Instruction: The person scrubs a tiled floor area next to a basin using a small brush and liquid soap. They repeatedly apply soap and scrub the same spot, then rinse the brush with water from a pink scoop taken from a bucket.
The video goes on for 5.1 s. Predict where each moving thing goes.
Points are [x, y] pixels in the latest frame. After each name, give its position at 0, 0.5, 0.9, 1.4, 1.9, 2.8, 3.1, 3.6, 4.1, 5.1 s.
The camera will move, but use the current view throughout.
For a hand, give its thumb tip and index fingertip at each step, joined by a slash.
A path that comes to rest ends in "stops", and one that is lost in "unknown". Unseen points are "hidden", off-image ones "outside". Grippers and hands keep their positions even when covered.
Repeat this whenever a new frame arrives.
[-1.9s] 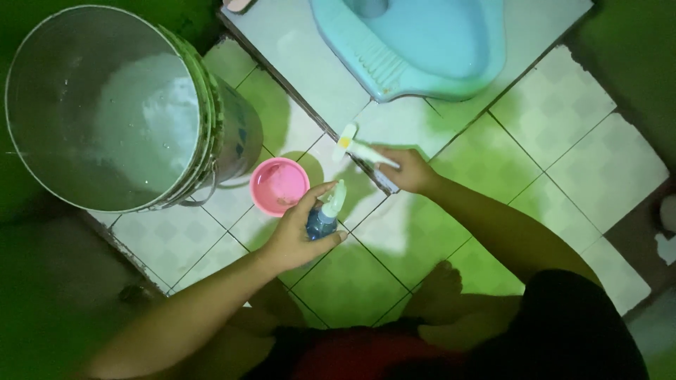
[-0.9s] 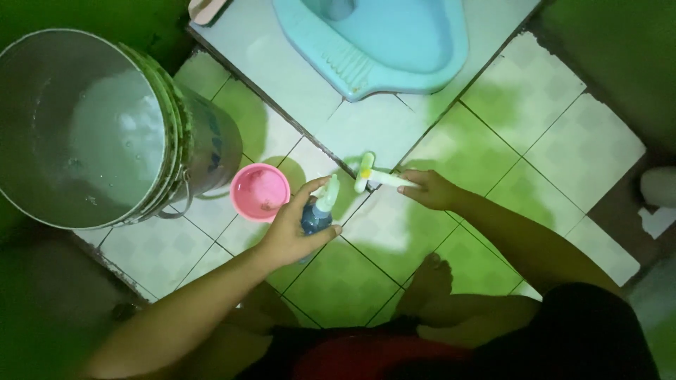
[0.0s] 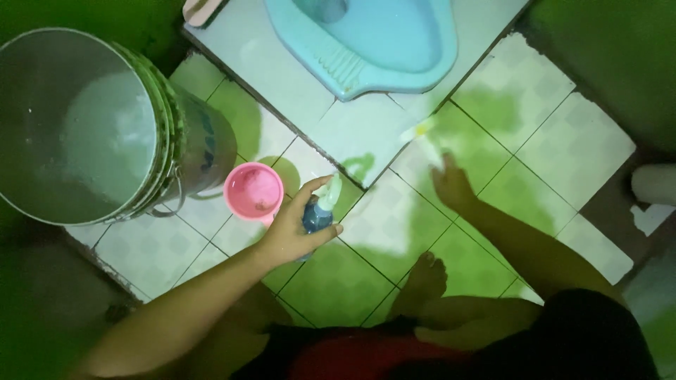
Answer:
white and yellow scrub brush: [427, 142] [386, 186] [384, 170] [370, 176] [384, 137] [379, 126] [383, 124] [343, 147] [333, 143] [341, 134]
blue liquid soap bottle: [319, 213] [316, 212] [309, 209] [308, 207] [310, 208] [304, 211] [300, 211] [283, 217] [278, 219] [296, 213]
left hand: [339, 232]/[333, 183] [336, 229]/[329, 181] [329, 228]/[321, 179] [329, 226]/[321, 177] [331, 226]/[321, 177] [324, 227]/[314, 178] [321, 229]/[311, 180] [304, 233]/[293, 187] [297, 235]/[286, 187] [317, 230]/[308, 180]
right hand: [427, 171]/[435, 164] [404, 201]/[402, 192] [398, 189]/[399, 176] [390, 190]/[383, 179] [395, 160]/[394, 150] [393, 154]/[389, 130] [396, 152]/[391, 129] [357, 171]/[348, 155] [351, 161]/[341, 142] [355, 155]/[344, 131]

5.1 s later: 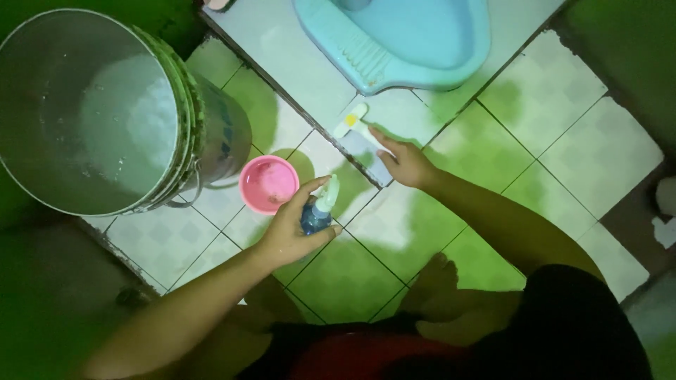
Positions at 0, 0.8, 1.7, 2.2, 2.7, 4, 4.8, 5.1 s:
white and yellow scrub brush: [363, 131] [399, 120] [410, 119] [379, 156] [419, 119] [400, 161] [475, 124] [444, 137]
blue liquid soap bottle: [317, 213] [315, 215] [321, 217] [325, 216] [324, 217] [335, 216] [334, 219] [330, 218]
left hand: [337, 232]/[330, 180] [335, 235]/[327, 182] [341, 235]/[334, 183] [347, 234]/[341, 182] stops
right hand: [377, 153]/[366, 128] [410, 150]/[400, 126] [424, 151]/[421, 128] [403, 177]/[400, 159] [409, 172]/[406, 156] [419, 186]/[416, 173] [473, 157]/[487, 134] [459, 167]/[456, 156]

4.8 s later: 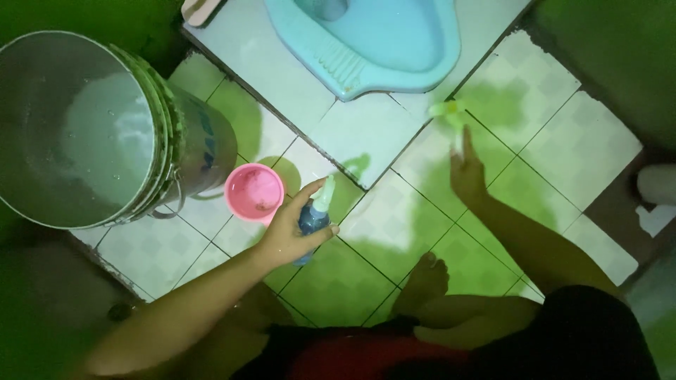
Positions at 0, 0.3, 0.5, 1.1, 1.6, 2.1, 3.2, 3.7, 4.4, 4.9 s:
white and yellow scrub brush: [454, 120] [425, 135] [398, 155] [365, 145] [368, 151] [325, 123] [277, 83] [330, 111] [288, 92] [254, 57]
blue liquid soap bottle: [314, 217] [309, 216] [304, 218] [288, 215] [284, 207] [282, 208] [254, 201] [250, 192] [247, 194] [244, 187]
left hand: [334, 231]/[327, 183] [331, 231]/[323, 183] [326, 233]/[318, 182] [309, 226]/[300, 179] [306, 212]/[289, 172] [303, 225]/[288, 176] [270, 220]/[260, 168] [270, 210]/[258, 155] [262, 209]/[253, 153] [263, 201]/[249, 145]
right hand: [454, 153]/[466, 129] [441, 163]/[438, 152] [419, 181]/[415, 175] [384, 166]/[374, 144] [388, 170]/[377, 147] [346, 138]/[334, 118] [299, 96]/[286, 81] [341, 127]/[340, 108] [304, 108]/[298, 91] [269, 73]/[259, 56]

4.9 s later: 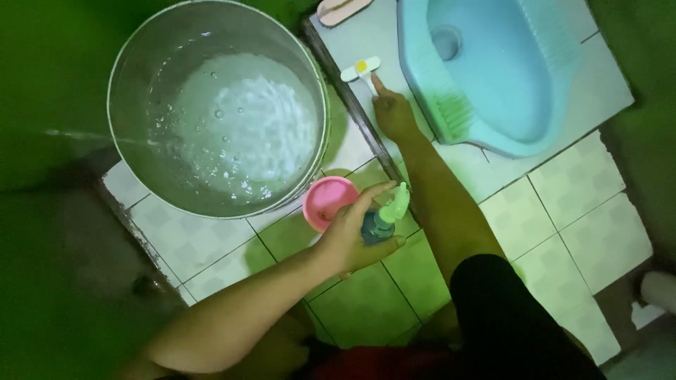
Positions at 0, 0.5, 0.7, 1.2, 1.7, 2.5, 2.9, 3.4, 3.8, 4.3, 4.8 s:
white and yellow scrub brush: [367, 77] [392, 131] [379, 91] [396, 137] [403, 127] [407, 142] [375, 83] [401, 131] [413, 138] [415, 157] [472, 191]
blue liquid soap bottle: [380, 223] [383, 211] [395, 213] [390, 213] [394, 210] [392, 210] [395, 210] [386, 209] [407, 216] [410, 221] [406, 229]
left hand: [400, 243]/[395, 184] [409, 228]/[393, 174] [416, 231]/[401, 174] [410, 230]/[398, 174] [412, 225]/[403, 171] [412, 226]/[397, 175] [416, 224]/[403, 170] [409, 225]/[395, 175] [431, 232]/[420, 179] [434, 237]/[424, 179] [427, 245]/[419, 192]
right hand: [376, 96]/[370, 77] [399, 154]/[398, 133] [384, 113]/[381, 89] [397, 158]/[400, 142] [407, 153]/[409, 132] [412, 167]/[413, 147] [381, 102]/[378, 80] [406, 151]/[404, 130] [423, 158]/[414, 139] [424, 181]/[419, 175] [486, 216]/[479, 205]

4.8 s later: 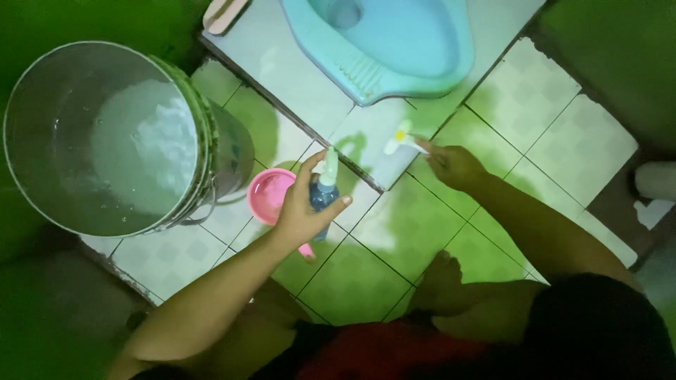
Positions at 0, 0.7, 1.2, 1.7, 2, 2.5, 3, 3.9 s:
white and yellow scrub brush: [409, 141] [386, 177] [406, 157] [446, 130] [391, 184] [405, 162] [433, 138] [409, 140]
blue liquid soap bottle: [324, 194] [357, 204] [360, 208] [347, 228] [346, 219] [361, 203] [360, 207] [354, 205]
left hand: [348, 203]/[326, 155] [384, 217]/[355, 155] [381, 214]/[350, 171] [374, 236]/[343, 193] [371, 224]/[338, 183] [386, 207]/[352, 166] [379, 207]/[348, 172] [378, 212]/[354, 178]
right hand: [429, 161]/[421, 152] [409, 193]/[404, 193] [430, 179]/[425, 175] [454, 153]/[450, 136] [412, 203]/[408, 203] [430, 180]/[422, 175] [445, 167]/[447, 171] [413, 172]/[408, 169]

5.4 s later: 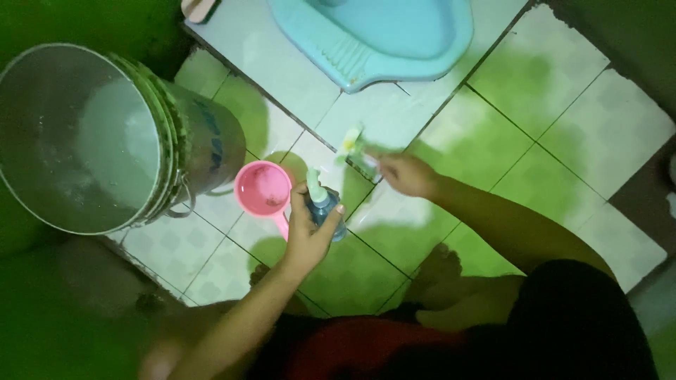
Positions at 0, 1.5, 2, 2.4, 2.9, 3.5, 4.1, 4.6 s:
white and yellow scrub brush: [358, 150] [377, 138] stops
blue liquid soap bottle: [323, 205] [340, 197] [339, 202] stops
pink water scoop: [263, 189] [263, 189] [263, 189] [264, 191] [271, 190] [274, 148] [260, 137] [259, 133]
left hand: [342, 212]/[318, 187] [352, 201]/[349, 183] [350, 209]/[344, 181] [316, 226]/[313, 237] [292, 200]/[300, 212] [293, 172]/[298, 176] [288, 161]/[294, 163] [296, 164]/[300, 165]
right hand: [378, 173]/[378, 174] [395, 160]/[382, 137] [401, 160]/[389, 136] [398, 153]/[386, 129] [396, 159]/[385, 135] [399, 158]/[387, 135] stops

